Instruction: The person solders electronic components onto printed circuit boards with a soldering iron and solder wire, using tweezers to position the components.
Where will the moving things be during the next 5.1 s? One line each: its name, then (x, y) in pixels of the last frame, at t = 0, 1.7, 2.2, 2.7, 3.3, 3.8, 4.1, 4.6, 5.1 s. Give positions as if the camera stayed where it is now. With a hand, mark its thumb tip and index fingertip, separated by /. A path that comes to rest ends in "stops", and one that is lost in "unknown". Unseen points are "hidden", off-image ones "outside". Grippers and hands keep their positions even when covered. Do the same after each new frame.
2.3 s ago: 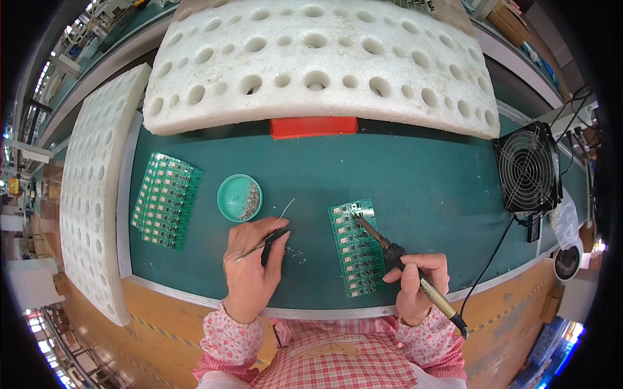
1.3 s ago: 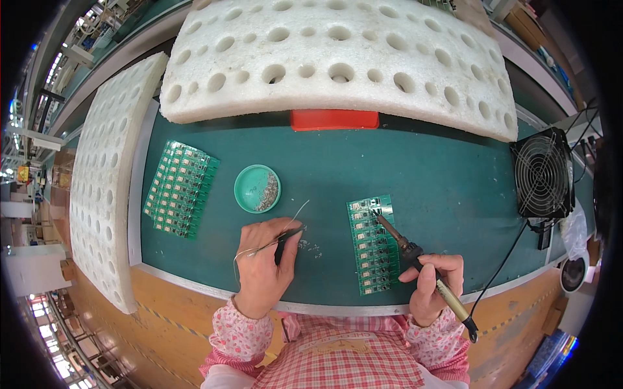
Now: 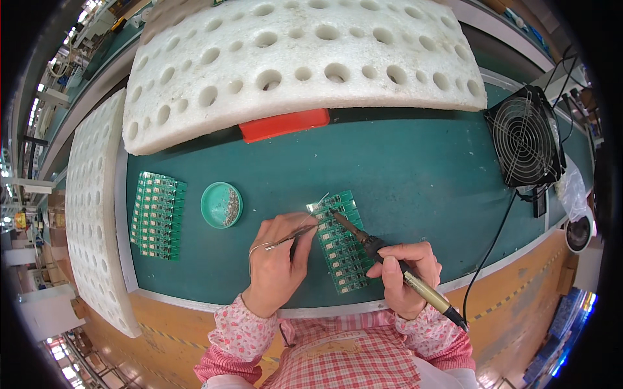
soldering iron: (384, 255) (400, 252) (380, 253) (371, 262) (379, 260) (381, 255) (358, 232) (368, 229) (370, 228)
tweezers: (291, 236) hidden (295, 241) (296, 240) (296, 241) (292, 239) (280, 246) (240, 257) (247, 257)
solder wire: (313, 210) hidden (316, 213) (316, 213) (317, 213) (314, 213) (301, 212) (254, 231) (262, 231)
right hand: (377, 255)/(384, 249) (405, 273)/(411, 248) (378, 251)/(385, 250) (367, 261)/(376, 257) (379, 261)/(383, 256) (365, 270)/(375, 260) (342, 263)/(343, 231) (349, 257)/(355, 231) (352, 255)/(357, 230)

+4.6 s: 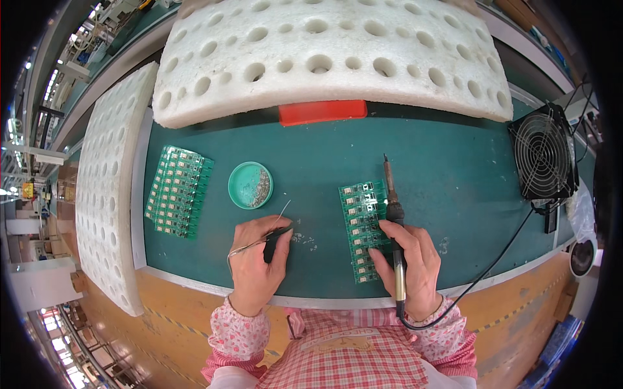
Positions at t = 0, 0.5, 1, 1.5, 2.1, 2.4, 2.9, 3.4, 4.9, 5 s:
soldering iron: (396, 224) (397, 223) (397, 223) (404, 227) (414, 233) (411, 235) (411, 238) (427, 254) (397, 261) (399, 261)
tweezers: (263, 240) (270, 241) (269, 243) (270, 243) (315, 229) (317, 229) (318, 232) (321, 232) stops
solder wire: (280, 215) (289, 216) (289, 217) (290, 218) (341, 207) (344, 207) (344, 208) (347, 207) stops
left hand: (287, 235)/(284, 224) (289, 233)/(291, 225) (288, 233)/(291, 226) (288, 233)/(291, 226) (333, 227)/(336, 218) (337, 225)/(341, 215) stops

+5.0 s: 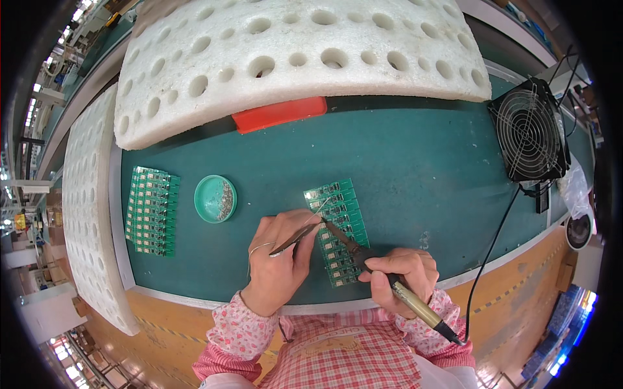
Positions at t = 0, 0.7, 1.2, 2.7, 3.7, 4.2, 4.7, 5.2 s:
soldering iron: (373, 264) (384, 252) (365, 234) (374, 235) (387, 249) (404, 266) (401, 268) (385, 264)
tweezers: (294, 238) (288, 233) (231, 239) (236, 249) (290, 245) stops
solder wire: (317, 211) (312, 209) (244, 212) (254, 222) (316, 217) stops
left hand: (311, 229)/(314, 219) (307, 228)/(308, 218) (251, 232)/(252, 224) (256, 238)/(257, 230) (308, 235)/(311, 226) stops
right hand: (368, 272)/(375, 261) (369, 265)/(377, 253) (349, 261)/(349, 239) (358, 255)/(360, 239) (371, 262)/(379, 252) (400, 285)/(405, 266) (405, 297)/(406, 273) (380, 272)/(384, 262)

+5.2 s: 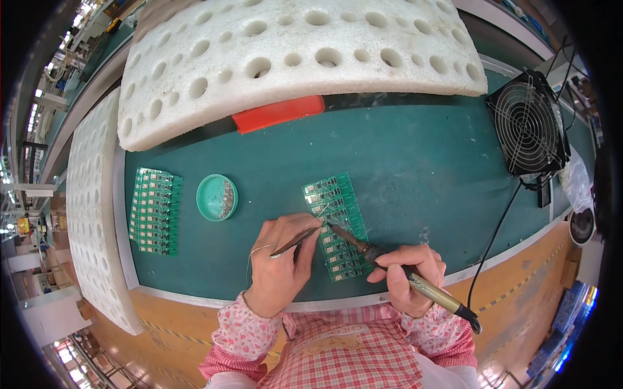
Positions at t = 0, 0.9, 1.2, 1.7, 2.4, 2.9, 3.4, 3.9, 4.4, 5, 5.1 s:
soldering iron: (386, 260) (363, 273) (382, 265) (387, 267) (390, 259) stops
tweezers: (294, 241) (296, 242) (296, 242) (283, 242) (240, 245) (242, 247) (242, 248) (290, 252) (293, 250) stops
solder wire: (318, 215) (320, 215) (320, 215) (306, 212) (252, 220) (258, 220) (258, 220) (316, 226) stops
left hand: (313, 232)/(314, 223) (312, 233)/(316, 222) (313, 232)/(316, 222) (303, 236)/(302, 224) (257, 238)/(258, 229) (259, 238)/(261, 229) (260, 237)/(262, 229) (309, 243)/(312, 235) (313, 241)/(317, 230) stops
right hand: (381, 267)/(384, 257) (349, 281)/(353, 269) (368, 274)/(376, 263) (373, 279)/(381, 272) (377, 278)/(384, 262) (377, 278)/(385, 261) (377, 278)/(385, 260) (381, 272)/(390, 259) (378, 271)/(385, 260) stops

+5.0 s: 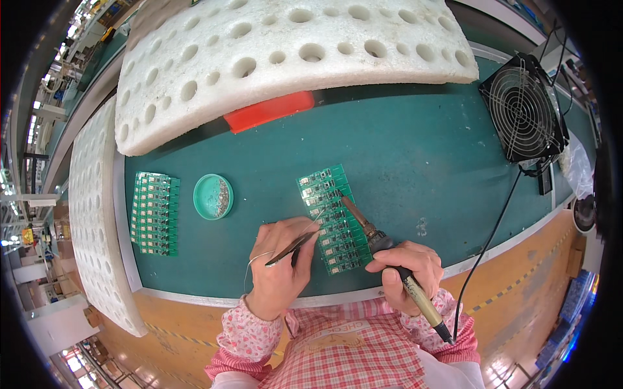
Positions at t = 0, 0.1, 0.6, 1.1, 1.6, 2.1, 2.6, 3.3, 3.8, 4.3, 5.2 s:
soldering iron: (386, 252) (387, 252) (391, 256) (401, 266) (395, 264) (376, 261) (367, 272) (369, 249) (350, 234) (368, 233) (367, 234)
tweezers: (291, 248) (291, 248) (292, 248) (293, 248) (293, 248) (295, 248) (295, 248) (294, 244) (237, 244) (244, 260) (246, 258)
solder wire: (314, 221) (314, 221) (315, 220) (317, 219) (317, 220) (317, 220) (318, 220) (316, 218) (246, 220) (262, 235) (263, 233)
green circuit board panel: (333, 220) (333, 220) (333, 220) (333, 220) (333, 220) (333, 220) (333, 220) (332, 219) (320, 205) stops
left hand: (310, 236)/(313, 226) (309, 236)/(312, 227) (310, 236)/(313, 226) (311, 236)/(313, 227) (310, 236)/(314, 226) (312, 237)/(315, 225) (312, 236)/(315, 225) (312, 236)/(314, 225) (263, 238)/(261, 227) (265, 248)/(265, 241) (266, 247)/(266, 241)
right hand: (373, 265)/(380, 253) (372, 266)/(379, 253) (380, 274)/(387, 258) (403, 296)/(401, 267) (395, 281)/(394, 266) (375, 268)/(374, 261) (358, 279)/(359, 271) (362, 273)/(353, 250) (348, 255)/(335, 231) (357, 253)/(350, 237) (357, 254)/(350, 240)

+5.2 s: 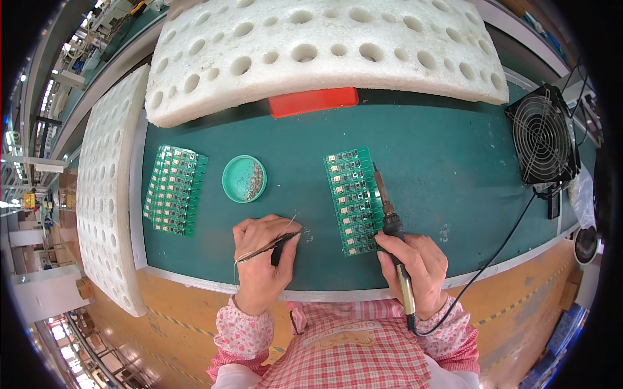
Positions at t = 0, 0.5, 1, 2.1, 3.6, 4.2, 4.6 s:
soldering iron: (395, 233) (398, 233) (414, 239) (417, 243) (409, 257) (393, 257) (393, 262)
tweezers: (270, 246) (272, 245) (307, 231) hidden (315, 233) stops
solder wire: (290, 223) (294, 222) (334, 208) hidden (339, 209) stops
left hand: (291, 237)/(293, 230) (294, 235)/(297, 228) (329, 225)/(334, 217) unknown
right hand: (382, 252)/(381, 237) (384, 251)/(385, 236) (398, 255)/(408, 240) (398, 258)/(410, 243) (407, 266)/(407, 254) (383, 265)/(389, 254) (381, 271)/(386, 259)

